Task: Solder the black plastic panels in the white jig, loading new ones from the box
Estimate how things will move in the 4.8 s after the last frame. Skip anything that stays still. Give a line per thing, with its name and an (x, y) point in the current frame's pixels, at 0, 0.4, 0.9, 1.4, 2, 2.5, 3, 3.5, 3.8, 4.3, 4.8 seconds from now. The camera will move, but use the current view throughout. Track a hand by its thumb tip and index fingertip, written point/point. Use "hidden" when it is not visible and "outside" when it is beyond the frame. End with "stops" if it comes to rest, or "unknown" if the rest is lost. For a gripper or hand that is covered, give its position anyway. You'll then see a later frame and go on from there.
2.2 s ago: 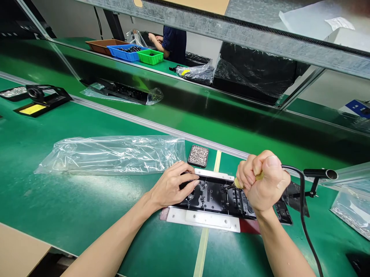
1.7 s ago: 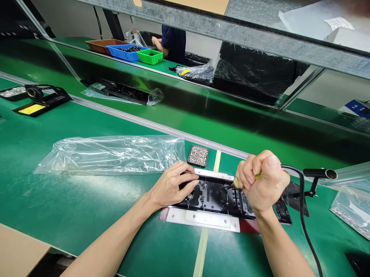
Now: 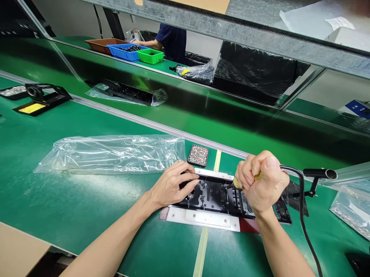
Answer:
yellow-handled soldering iron: (244, 181) (244, 181) (244, 181) (244, 180) (244, 180) (245, 182) (245, 182) (246, 181) (245, 181) (246, 181) (265, 179)
right hand: (267, 152)/(259, 177) (267, 153)/(259, 177) (267, 153)/(259, 178) (267, 152)/(259, 177) (267, 151)/(259, 176) (269, 153)/(259, 176) (269, 152)/(260, 176) (270, 153)/(261, 176) (268, 153)/(261, 176) (268, 153)/(260, 176) (303, 154)/(290, 180)

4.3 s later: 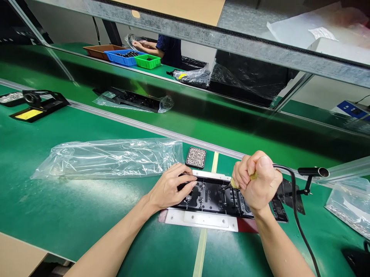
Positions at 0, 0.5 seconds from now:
yellow-handled soldering iron: (240, 181) (258, 178)
right hand: (259, 153)/(253, 176) (291, 154)/(281, 178)

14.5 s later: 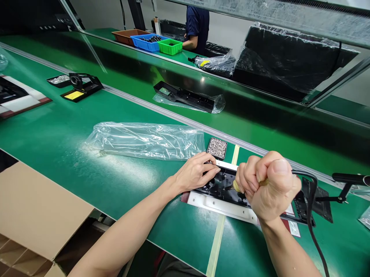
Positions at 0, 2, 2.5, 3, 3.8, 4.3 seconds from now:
yellow-handled soldering iron: (246, 184) (258, 185) (246, 185) (244, 185) stops
right hand: (273, 154)/(264, 184) (262, 161)/(255, 181) (272, 157)/(262, 184) stops

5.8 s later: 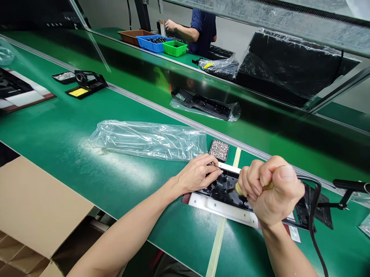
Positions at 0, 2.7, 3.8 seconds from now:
yellow-handled soldering iron: (249, 188) (260, 176) (250, 188)
left hand: (221, 172)/(218, 175) (212, 172)/(224, 174) (221, 172)/(219, 176)
right hand: (278, 161)/(267, 188) (268, 164)/(252, 180) (278, 160)/(265, 186)

